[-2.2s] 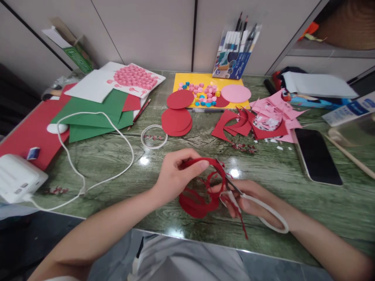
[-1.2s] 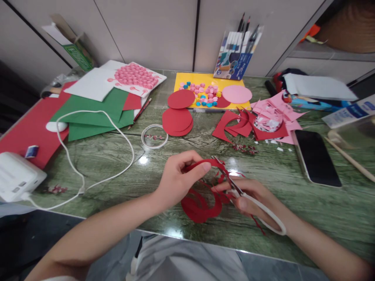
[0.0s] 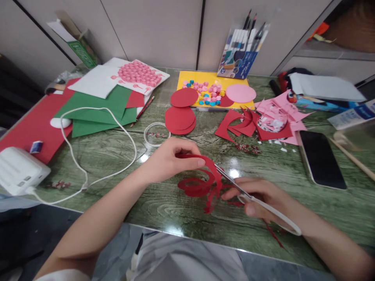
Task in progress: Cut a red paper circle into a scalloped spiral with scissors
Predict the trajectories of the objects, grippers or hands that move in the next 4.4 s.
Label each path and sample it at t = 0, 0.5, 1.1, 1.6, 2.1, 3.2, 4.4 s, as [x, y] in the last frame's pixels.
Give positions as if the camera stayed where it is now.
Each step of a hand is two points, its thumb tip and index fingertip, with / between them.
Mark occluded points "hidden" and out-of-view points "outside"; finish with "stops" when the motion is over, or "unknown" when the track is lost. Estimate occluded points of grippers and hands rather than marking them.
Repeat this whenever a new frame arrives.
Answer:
red paper spiral: [200, 180] [191, 186] [189, 196] [183, 206] [192, 191] [212, 184] [212, 179]
white-handled scissors: [246, 196] [244, 201] [242, 208] [242, 216] [243, 204] hidden [241, 186]
left hand: [208, 162]/[198, 168] [205, 170]/[195, 176] [204, 181]/[193, 186] [200, 194]/[188, 196] [207, 178]/[197, 182] [217, 161]/[205, 173] [217, 157]/[207, 169]
right hand: [241, 210]/[222, 203] [237, 219]/[224, 210] [241, 232]/[227, 223] [238, 247]/[232, 234] [241, 226]/[231, 219] unknown

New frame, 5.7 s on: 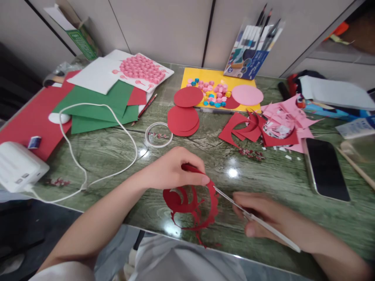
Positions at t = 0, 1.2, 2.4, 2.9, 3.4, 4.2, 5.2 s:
red paper spiral: [191, 199] [186, 209] [206, 192] [206, 191] [213, 193] [214, 194] [218, 196]
white-handled scissors: [246, 213] [244, 222] hidden hidden hidden [245, 201] [242, 200]
left hand: [211, 182]/[199, 187] [210, 198]/[196, 202] [220, 167]/[205, 173] [217, 169]/[205, 176] [220, 169]/[206, 177] [220, 168]/[206, 178] [218, 170]/[208, 182]
right hand: [245, 234]/[249, 225] [238, 248]/[249, 235] unknown

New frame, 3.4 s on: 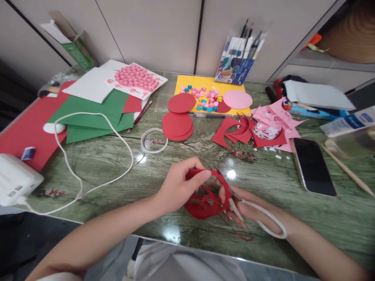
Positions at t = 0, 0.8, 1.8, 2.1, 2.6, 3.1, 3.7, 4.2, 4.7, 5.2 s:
left hand: [212, 172]/[200, 181] [212, 171]/[200, 181] [211, 173]/[202, 185] [210, 174]/[201, 186] [212, 172]/[201, 183] [209, 171]/[200, 182] [207, 167]/[197, 179] [206, 167]/[196, 180] [207, 168]/[197, 180] [210, 171]/[199, 183]

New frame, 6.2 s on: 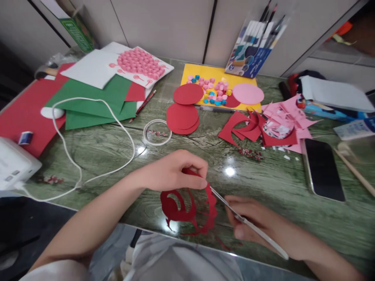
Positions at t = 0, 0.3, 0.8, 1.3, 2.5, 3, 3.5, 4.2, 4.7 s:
red paper spiral: [189, 204] [197, 186] [194, 197] [185, 207] [218, 190] [219, 192] [218, 193] [217, 190] [210, 189]
white-handled scissors: [239, 217] [242, 207] [241, 214] [238, 223] hidden [246, 204] [245, 204] [245, 204] [247, 206]
left hand: [211, 186]/[194, 188] [211, 170]/[198, 175] [211, 179]/[196, 185] [207, 191]/[193, 199] [222, 169]/[212, 178] [222, 172]/[214, 186] [223, 172]/[212, 186] [221, 167]/[212, 181] [216, 162]/[210, 177]
right hand: [232, 233]/[243, 235] [232, 220]/[242, 226] [231, 226]/[242, 231] [230, 239]/[233, 242] unknown

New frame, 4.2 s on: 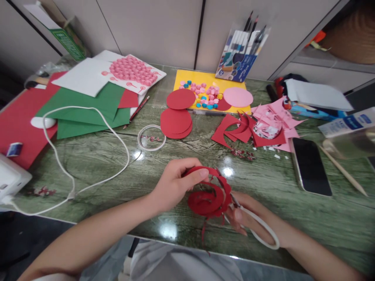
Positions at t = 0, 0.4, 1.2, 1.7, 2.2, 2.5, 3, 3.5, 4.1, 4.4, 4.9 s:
red paper spiral: [209, 193] [202, 193] [184, 203] [185, 210] [181, 216] [182, 213] [206, 199] [208, 203] [207, 198] [204, 194] [201, 195]
white-handled scissors: [237, 205] [239, 207] [237, 219] [237, 224] [237, 230] [236, 226] [247, 215] [242, 213] [238, 209] [245, 206] [247, 209]
left hand: [211, 170]/[205, 184] [207, 166]/[203, 180] [205, 184]/[194, 195] [207, 196]/[192, 201] [204, 206]/[186, 209] [205, 200]/[189, 205] [213, 178]/[208, 189] [214, 178]/[206, 194] [213, 176]/[203, 191] [213, 174]/[206, 185] [213, 179]/[202, 189]
right hand: [236, 215]/[238, 224] [236, 216]/[242, 227] [232, 238]/[241, 237] [227, 240]/[239, 242] [227, 251]/[234, 251] [230, 246]/[238, 246] [254, 229]/[243, 232] [253, 230]/[239, 231] [239, 222]/[236, 222] [248, 222]/[237, 223] [254, 234]/[234, 224]

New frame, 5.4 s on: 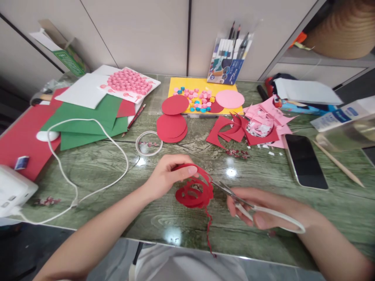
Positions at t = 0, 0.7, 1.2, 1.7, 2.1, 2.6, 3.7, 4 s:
red paper spiral: [195, 188] [198, 187] [198, 202] [185, 211] [185, 210] [193, 185] [198, 186] [196, 187]
white-handled scissors: [246, 205] [234, 175] [251, 171] [231, 191] [229, 199] [253, 173] [229, 198] [224, 197]
left hand: [200, 168]/[197, 178] [201, 165]/[199, 175] [208, 177]/[200, 190] [211, 179]/[207, 179] [211, 178]/[206, 183] [197, 160]/[192, 163] [189, 160]/[184, 173] [188, 161]/[183, 176]
right hand: [252, 229]/[235, 220] [228, 180]/[233, 170] [236, 174]/[237, 171] [237, 200]/[217, 204] [228, 212]/[213, 206] [253, 191]/[239, 185] [240, 211]/[214, 204] [236, 213]/[212, 207]

